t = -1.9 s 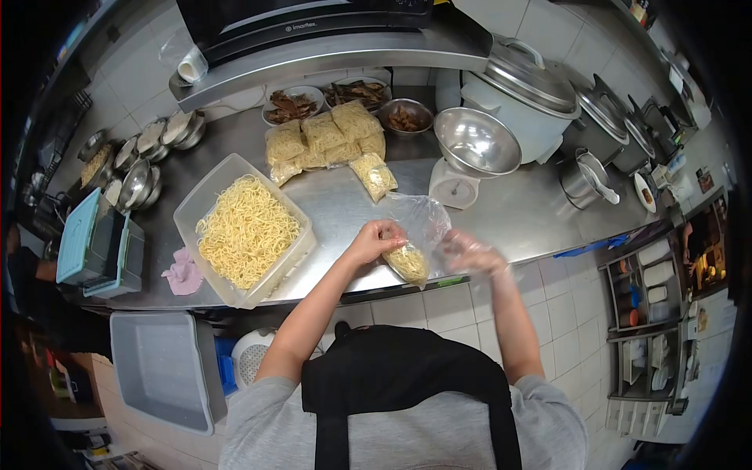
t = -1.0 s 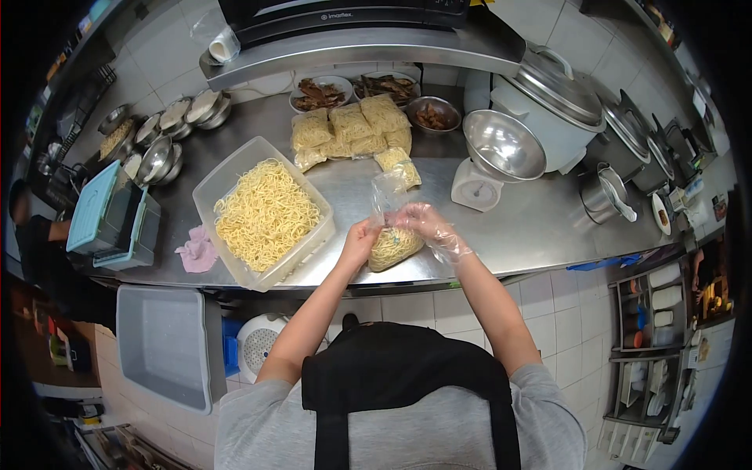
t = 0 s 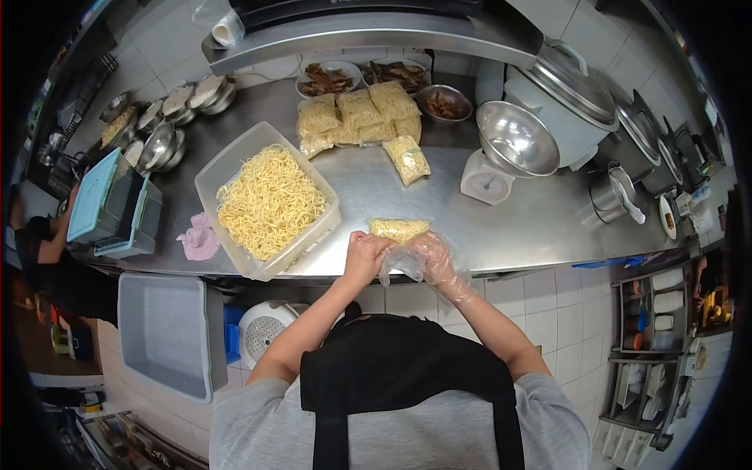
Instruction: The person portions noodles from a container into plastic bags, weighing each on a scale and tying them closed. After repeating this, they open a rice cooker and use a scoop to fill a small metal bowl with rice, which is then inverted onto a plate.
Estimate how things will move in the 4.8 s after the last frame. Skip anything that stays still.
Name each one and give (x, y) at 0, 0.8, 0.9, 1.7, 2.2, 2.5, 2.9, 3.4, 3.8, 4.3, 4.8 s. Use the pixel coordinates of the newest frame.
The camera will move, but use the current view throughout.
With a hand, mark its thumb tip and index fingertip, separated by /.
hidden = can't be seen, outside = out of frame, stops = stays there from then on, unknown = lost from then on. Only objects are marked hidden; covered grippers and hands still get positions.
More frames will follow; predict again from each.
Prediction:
clear plastic bag filled with noodles: (398, 231) (399, 229) (400, 230) (402, 201) (379, 166) (375, 161) stops
left hand: (390, 245)/(394, 239) (382, 206)/(375, 201) (387, 204)/(379, 187) (408, 207)/(406, 197) (384, 226)/(363, 184) (356, 253)/(363, 222) (440, 318)/(508, 283) (477, 341)/(534, 301) (456, 255)/(457, 210) (204, 227)/(182, 216) (193, 199)/(187, 196)
right hand: (415, 249)/(410, 244) (414, 205)/(419, 213) (415, 204)/(419, 212) (424, 195)/(409, 187) (378, 162)/(384, 152) (380, 154)/(391, 153) (419, 189)/(427, 191) (511, 280)/(494, 263) (444, 196)/(415, 193) (374, 168)/(358, 168) (374, 170)/(369, 168)

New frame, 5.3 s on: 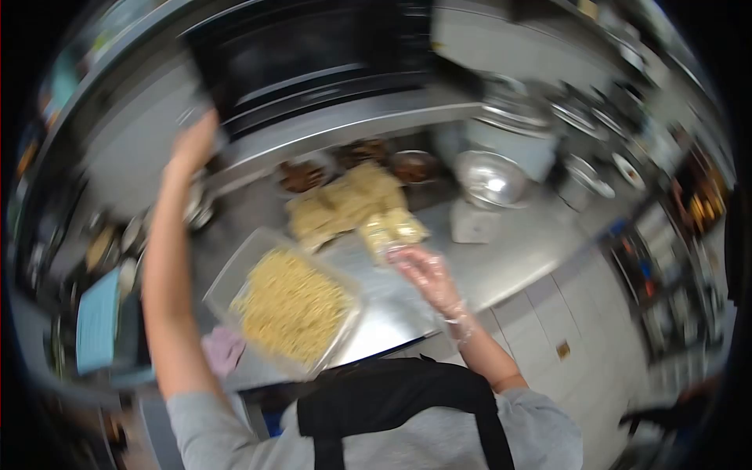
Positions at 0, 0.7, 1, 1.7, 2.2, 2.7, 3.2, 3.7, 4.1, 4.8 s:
empty clear plastic bag: hidden (202, 131) (203, 130) (340, 199) (348, 264) (416, 265) (496, 283) (507, 265) (450, 260) (356, 294)
empty clear plastic bag: hidden hidden hidden (240, 160) (273, 251) (277, 241) (407, 221) (434, 201) (430, 206) (430, 206)
left hand: (202, 136)/(210, 112) (195, 129)/(193, 122) (195, 134)/(194, 126) (382, 260)/(389, 244) (260, 248)/(280, 244) (275, 221)/(253, 207) (407, 202)/(396, 179) (455, 232)/(444, 215) (421, 254)/(427, 256) (342, 315)/(332, 322)
right hand: (399, 262)/(393, 255) (411, 261)/(408, 256) (381, 266)/(376, 258) (393, 233)/(368, 229) (368, 276)/(360, 267) (436, 280)/(430, 267) (512, 300)/(508, 288) (529, 275)/(519, 268) (477, 256)/(465, 253) (379, 281)/(389, 277)

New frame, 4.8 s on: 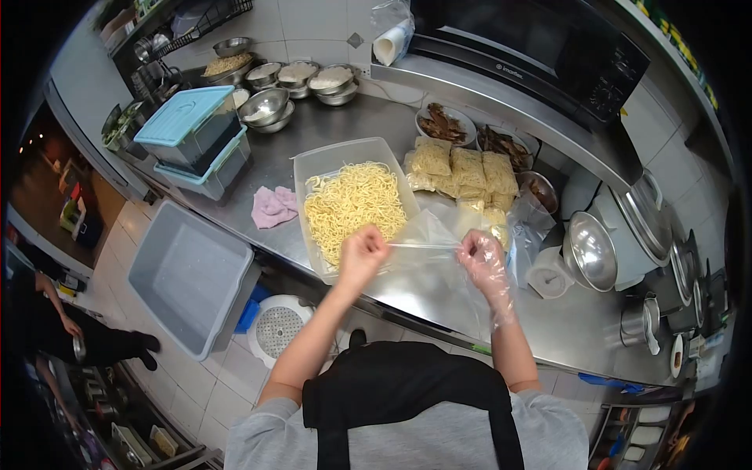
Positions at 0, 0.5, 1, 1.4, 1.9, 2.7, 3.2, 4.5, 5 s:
empty clear plastic bag: (425, 243) (336, 174) (281, 127) (273, 133) (264, 140) (259, 162) (235, 188) (399, 121) (410, 132)
handful of yellow noodles: hidden hidden (345, 192) (343, 155) (305, 105) (349, 202) (338, 215) hidden hidden
left hand: (400, 250)/(388, 248) (299, 163)/(314, 143) (230, 160)/(240, 127) unknown
right hand: (451, 248)/(461, 252) (362, 179)/(377, 174) (356, 193)/(354, 184) (349, 106)/(346, 92) (296, 9)/outside (363, 250)/(353, 217) (347, 209)/(334, 199) (428, 222)/(425, 215) (444, 195)/(441, 197)

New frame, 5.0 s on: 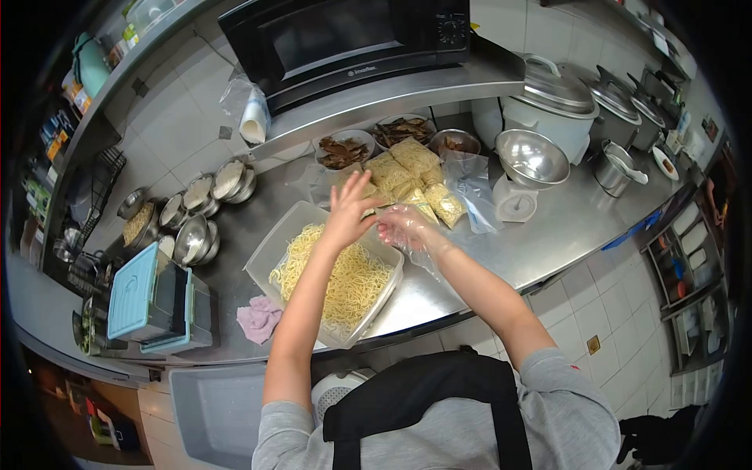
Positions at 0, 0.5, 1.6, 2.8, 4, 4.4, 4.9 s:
steel rice cooker lid with black handle: (646, 107) (646, 107) (646, 107) (649, 102) (644, 82) (636, 88) (638, 93)
left hand: (375, 215)/(377, 205) (344, 188)/(346, 183) (650, 267)/(650, 261) (660, 158)/(653, 153) (660, 193)/(656, 186) (660, 218)/(655, 214) (651, 204)/(646, 199)
right hand: (382, 211)/(381, 215) (437, 265)/(427, 235) (678, 263)/(675, 247) (650, 94)/(651, 87) (650, 62)/(647, 53) (637, 65)/(633, 49) (639, 72)/(633, 55)

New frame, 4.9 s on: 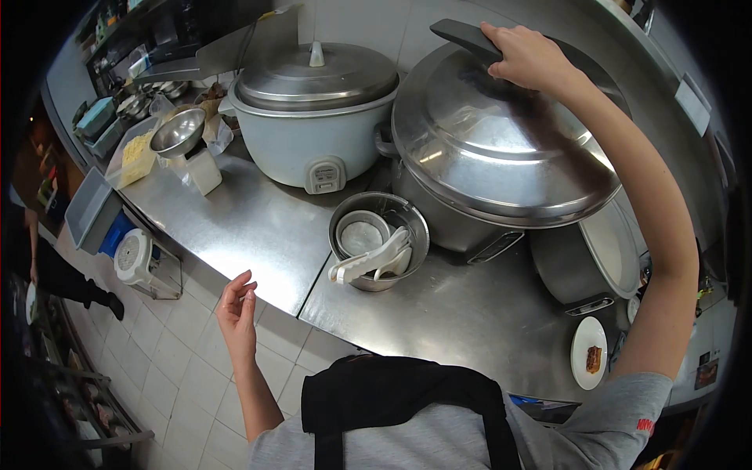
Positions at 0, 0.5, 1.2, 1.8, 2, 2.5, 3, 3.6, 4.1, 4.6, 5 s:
steel rice cooker lid with black handle: (508, 132) (502, 141) (487, 116) (482, 112) (479, 111) (498, 118) stops
round white plate of stir-fried meat: hidden (57, 259) (57, 259) (57, 259) (264, 239) (220, 262) (411, 362) (526, 340) (512, 331) stops
left hand: (252, 288)/(249, 273) (278, 284)/(277, 270) (295, 301)/(294, 282) (273, 305)/(270, 296) (260, 281)/(261, 274) (219, 318)/(216, 302) (370, 436)/(360, 407) (502, 367)/(493, 353) (494, 344)/(498, 332) (504, 319)/(509, 308) (508, 315)/(512, 304)
right hand: (498, 64)/(488, 23) (494, 78)/(485, 42) (485, 70)/(491, 58) (475, 69)/(491, 61) (469, 64)/(487, 51) (568, 114)/(590, 86) (570, 334)/(573, 315) (543, 347)/(545, 332) (525, 343)/(530, 338) (530, 331)/(536, 325) (524, 341)/(529, 337)

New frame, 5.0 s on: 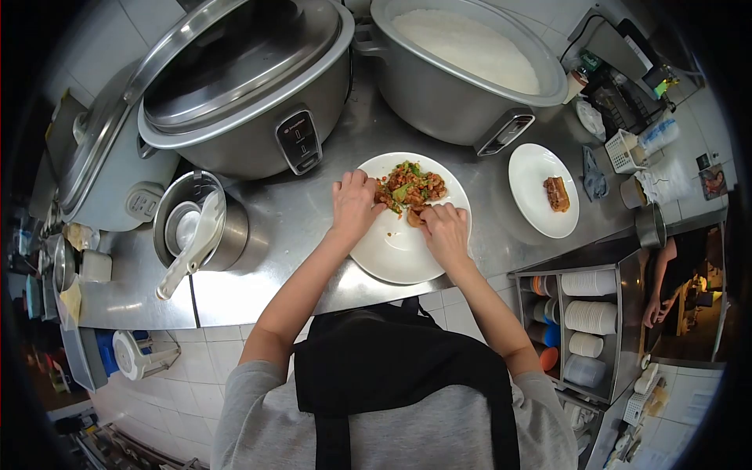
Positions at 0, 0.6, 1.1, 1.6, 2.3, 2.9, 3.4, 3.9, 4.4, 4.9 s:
white plastic rice paddle: (220, 233) (220, 233) (220, 233) (220, 233) (220, 233) (220, 233) (212, 218) (210, 216) (471, 45) (526, 48)
left hand: (381, 204)/(375, 189) (380, 230)/(378, 215) (373, 219)/(371, 205) (373, 193)/(371, 180) (278, 273)/(270, 254) (186, 309)/(179, 300) (138, 236)/(133, 227) (180, 213)/(175, 205) (158, 219)/(155, 198) (160, 200)/(156, 179)
right hand: (424, 223)/(426, 215) (419, 220)/(417, 212) (406, 213)/(411, 198) (404, 208)/(415, 197) (379, 117)/(380, 81) (118, 86)/(126, 68) (200, 233)/(196, 223) (274, 233)/(264, 223) (543, 96)/(531, 76) (556, 51)/(552, 46)

